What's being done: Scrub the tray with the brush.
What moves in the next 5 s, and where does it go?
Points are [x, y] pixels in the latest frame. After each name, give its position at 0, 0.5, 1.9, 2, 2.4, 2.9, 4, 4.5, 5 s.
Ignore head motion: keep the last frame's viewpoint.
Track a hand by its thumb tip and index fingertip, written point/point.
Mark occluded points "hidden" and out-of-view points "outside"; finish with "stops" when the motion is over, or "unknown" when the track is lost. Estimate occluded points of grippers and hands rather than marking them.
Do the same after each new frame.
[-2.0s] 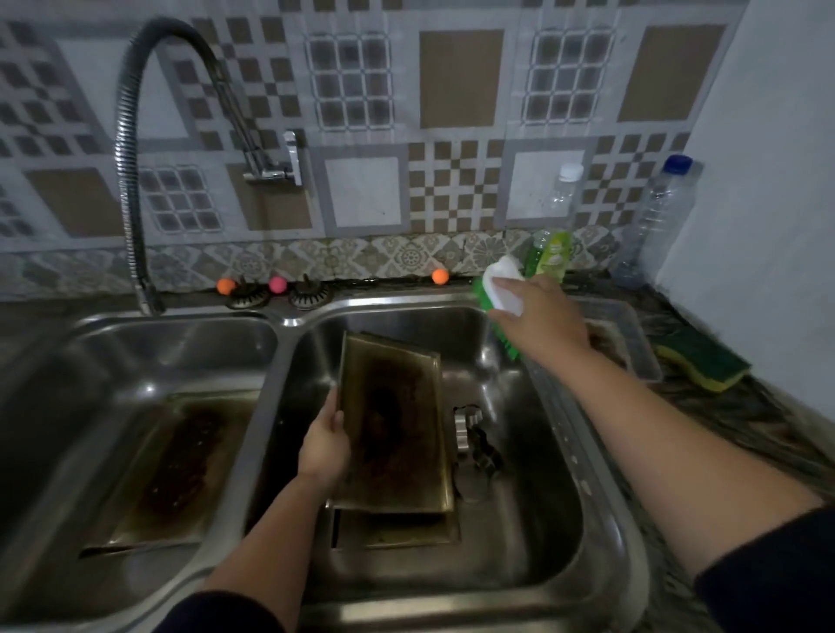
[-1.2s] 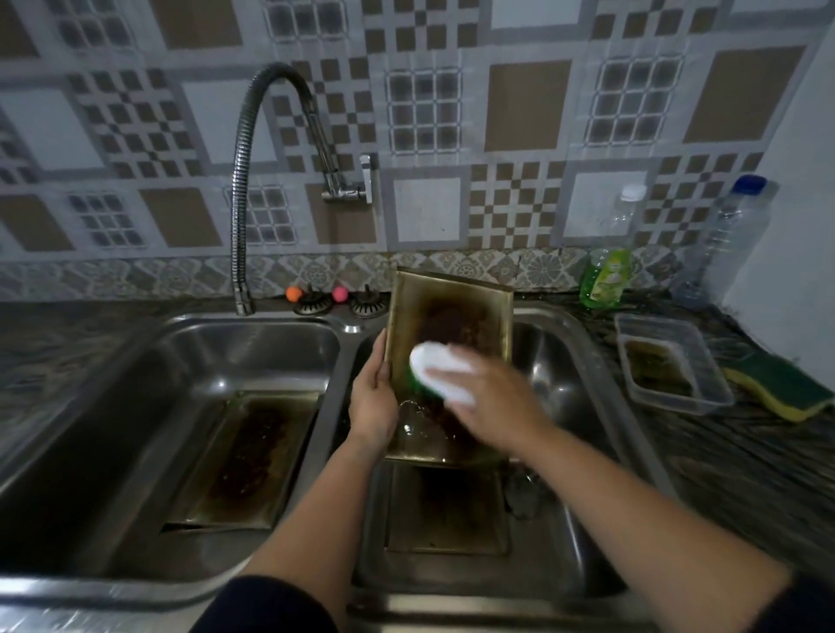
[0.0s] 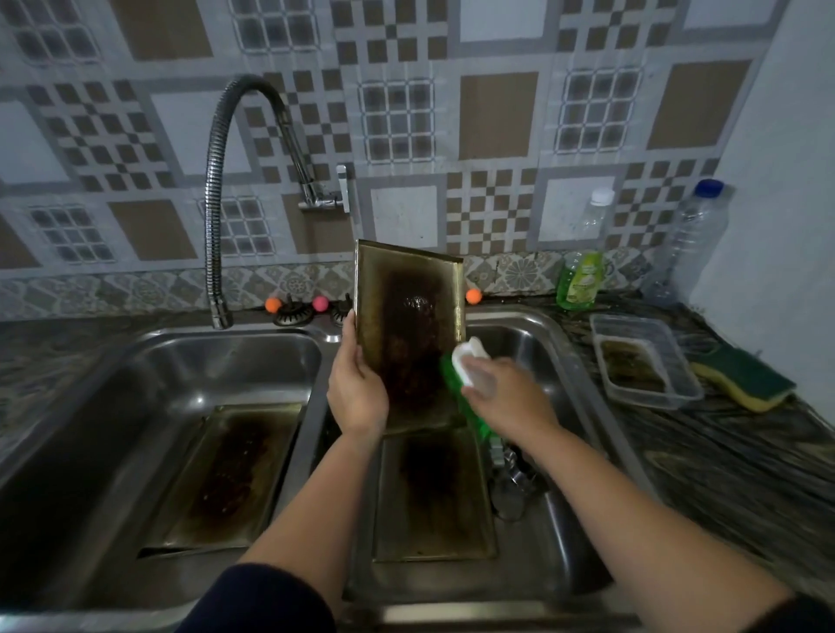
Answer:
white scrub brush with green bristles: [468, 375] [468, 341] [421, 302] [406, 360] [457, 285] [487, 290] [423, 324] [394, 296] [304, 376]
stained metal baking tray: [411, 339] [452, 326] [429, 370] [408, 348] [428, 343] [427, 341] [385, 308] [331, 332] [221, 420]
left hand: [353, 350]/[346, 311] [446, 371]/[439, 332] [380, 348]/[382, 310] [360, 339]/[357, 299] [380, 323]/[382, 286] [376, 318]/[374, 285] [398, 362]/[397, 298] [288, 343]/[288, 308] [200, 414]/[190, 382]
right hand: [463, 385]/[460, 351] [443, 297]/[469, 287] [417, 314]/[410, 268] [406, 387]/[390, 337] [453, 300]/[451, 255] [485, 301]/[480, 261] [398, 279]/[432, 255] [361, 241]/[391, 223] [269, 350]/[309, 335]

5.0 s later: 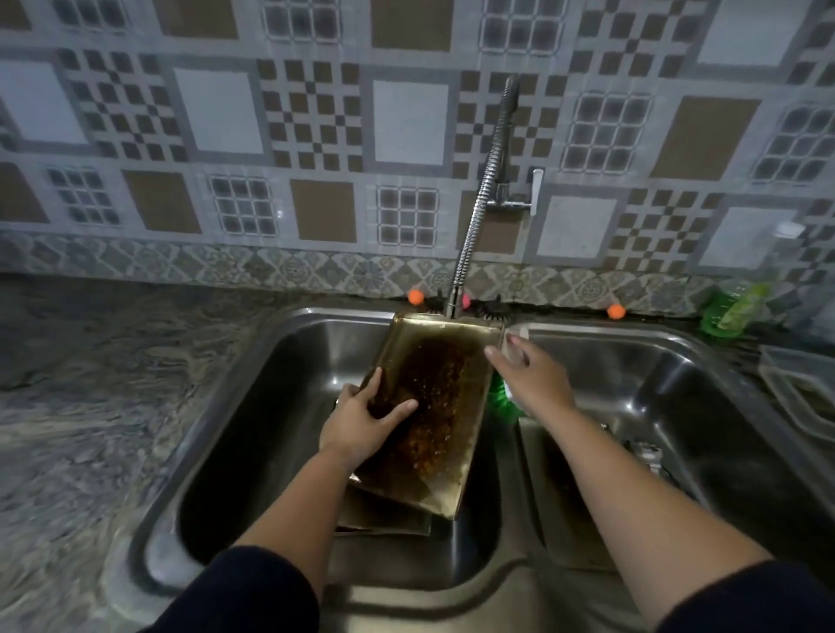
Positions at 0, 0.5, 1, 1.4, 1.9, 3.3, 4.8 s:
white scrub brush with green bristles: [511, 373] [485, 369] [493, 368] [482, 368] [494, 387] [804, 373] [662, 307]
stained metal baking tray: [428, 407] [409, 426] [391, 440] [391, 455] [394, 455] [385, 452] [385, 452]
stained metal baking tray: [564, 493] [564, 493] [564, 493] [564, 493] [564, 493] [564, 493] [644, 358]
left hand: [412, 399]/[378, 364] [395, 416]/[358, 386] [379, 431]/[338, 408] [383, 455]/[339, 423] [392, 424]/[379, 401] [544, 506]/[519, 464] [594, 379]/[613, 313]
right hand: [488, 343]/[507, 332] [473, 355]/[484, 347] [481, 366]/[491, 343] [473, 376]/[480, 350] [486, 396]/[491, 364] [795, 381]/[796, 362] [657, 321]/[651, 281]

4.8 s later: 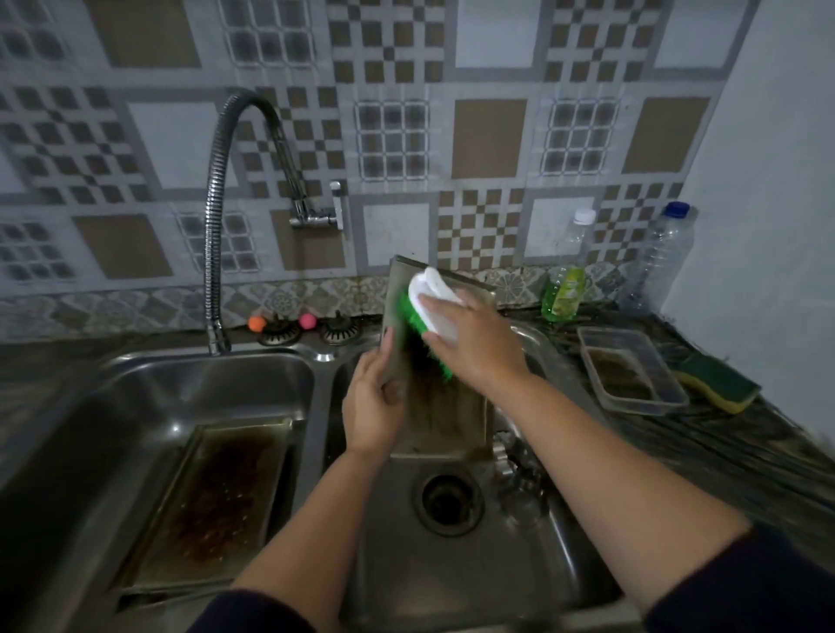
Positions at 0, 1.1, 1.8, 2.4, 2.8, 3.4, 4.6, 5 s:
white scrub brush with green bristles: [432, 313] [469, 369] [468, 372] [472, 332] [507, 364] [466, 353] [488, 321] [464, 347]
stained metal baking tray: [441, 363] [418, 324] [395, 305] [444, 306] [430, 395] [381, 350] [440, 351] [424, 320]
left hand: [391, 393]/[391, 325] [371, 362]/[368, 295] [362, 355]/[342, 290] [439, 384]/[427, 316] [387, 337]/[375, 302] [337, 317]/[319, 280] [399, 316]/[378, 272] [434, 291]/[409, 247]
right hand: [426, 328]/[421, 288] [463, 385]/[454, 353] [460, 381]/[459, 349] [445, 280]/[459, 273] [470, 324]/[472, 313] [443, 377]/[452, 333] [476, 335]/[479, 292] [435, 296]/[436, 285]

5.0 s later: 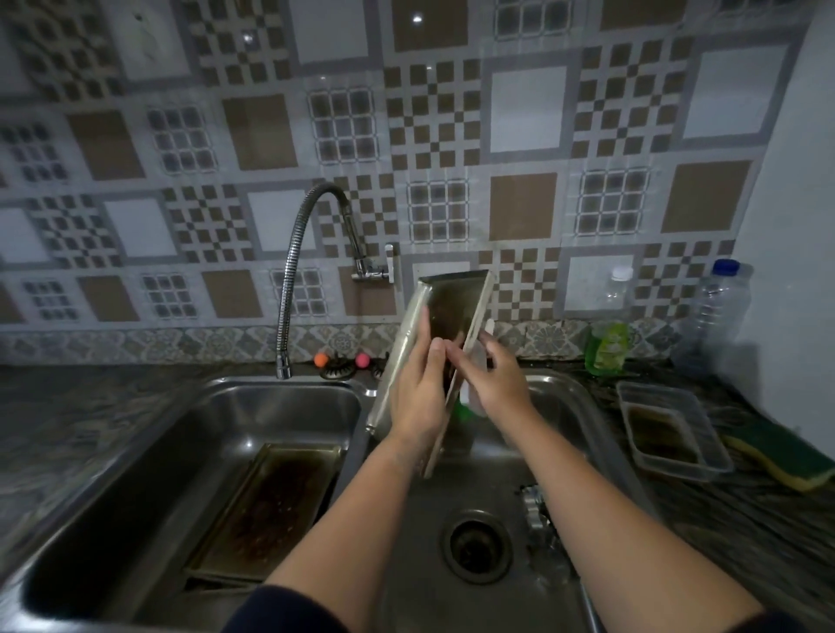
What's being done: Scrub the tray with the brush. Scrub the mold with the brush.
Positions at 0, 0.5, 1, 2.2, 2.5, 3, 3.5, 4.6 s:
white scrub brush with green bristles: [472, 385] [412, 418] [347, 438] [341, 442] [392, 454] [623, 410] [647, 414] [504, 453]
stained metal baking tray: [437, 359] [368, 402] [278, 468] [268, 508] stops
gingerbread-man metal cookie mold: [532, 502] [532, 502] [532, 502] [532, 502] [532, 502] [532, 502] [534, 497] [470, 450]
left hand: [442, 334]/[426, 298] [327, 395]/[328, 373] [249, 462]/[240, 436] [271, 486]/[265, 469] [333, 437]/[343, 427] [513, 493]/[514, 488] [544, 509]/[525, 485] [472, 444]/[481, 442]
right hand: [443, 339]/[455, 331] [395, 363]/[388, 373] [325, 444]/[348, 414] [333, 452]/[341, 420] [381, 460]/[391, 431] [606, 408]/[615, 385] [639, 412]/[642, 399] [499, 474]/[491, 441]

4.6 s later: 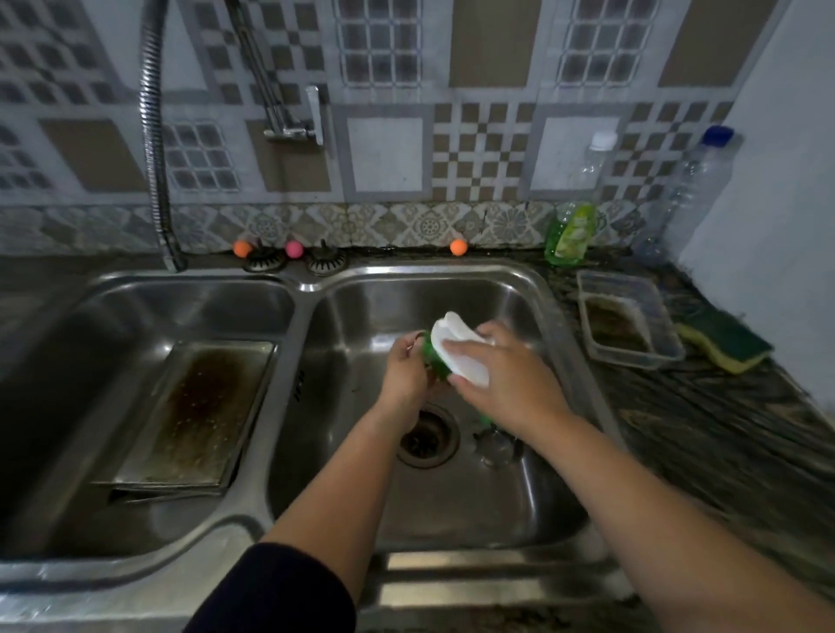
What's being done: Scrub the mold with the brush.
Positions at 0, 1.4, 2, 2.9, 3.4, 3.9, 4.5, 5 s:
white scrub brush with green bristles: [458, 352] [441, 342] [443, 325] [395, 327] [314, 332] [289, 369] [308, 368] [550, 316]
gingerbread-man metal cookie mold: [420, 347] [390, 330] [410, 338] [362, 353] [279, 348] [204, 397] [206, 411] [208, 423]
left hand: [422, 342]/[433, 339] [396, 330]/[390, 322] [392, 320]/[411, 327] [349, 331]/[364, 334] [283, 350]/[289, 339] [202, 403]/[200, 403] [239, 363]/[247, 355] [425, 375]/[442, 370]
right hand: [451, 375]/[444, 339] [437, 362]/[428, 328] [428, 330]/[434, 294] [391, 346]/[383, 312] [309, 345]/[305, 313] [278, 391]/[282, 357] [297, 382]/[303, 350] [530, 322]/[533, 299]

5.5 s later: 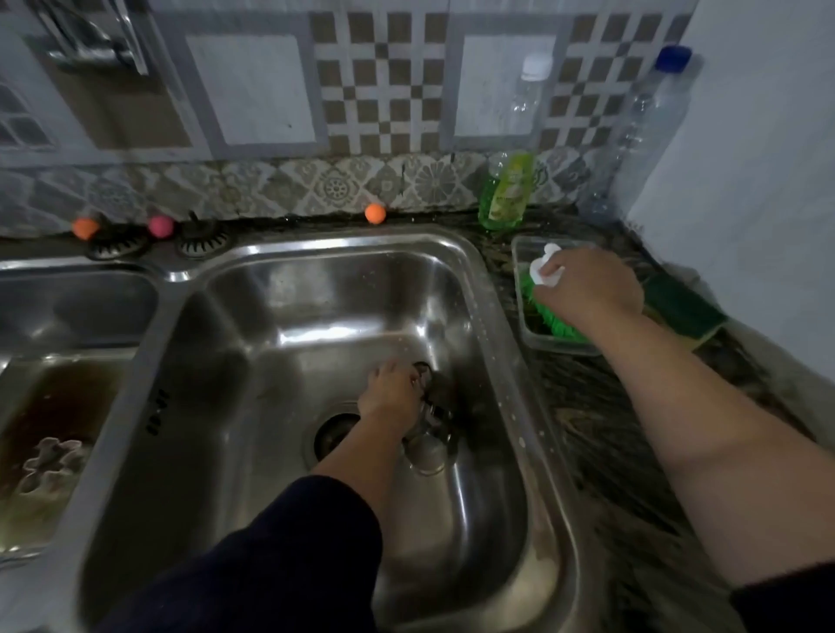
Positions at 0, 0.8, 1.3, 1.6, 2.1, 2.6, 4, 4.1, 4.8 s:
white scrub brush with green bristles: [547, 287] [392, 313] [341, 350] [343, 333] [323, 337] [277, 343] [87, 365] [73, 358] [102, 357]
small metal cookie mold: [419, 378] [357, 357] [300, 360] [291, 353] [298, 344] [263, 331] [67, 333] [76, 333] [59, 345]
left hand: [414, 388]/[417, 380] [379, 371]/[360, 343] [322, 383]/[309, 341] [308, 368]/[289, 337] [278, 328]/[327, 334] [255, 311]/[309, 316] [39, 311]/[85, 315] [50, 309]/[96, 313] [64, 347]/[56, 342]
right hand: [539, 275]/[541, 264] [378, 332]/[377, 296] [332, 374]/[327, 340] [331, 362]/[330, 325] [313, 367]/[314, 324] [269, 382]/[263, 337] [68, 394]/[74, 348] [60, 392]/[64, 343] [81, 381]/[99, 340]

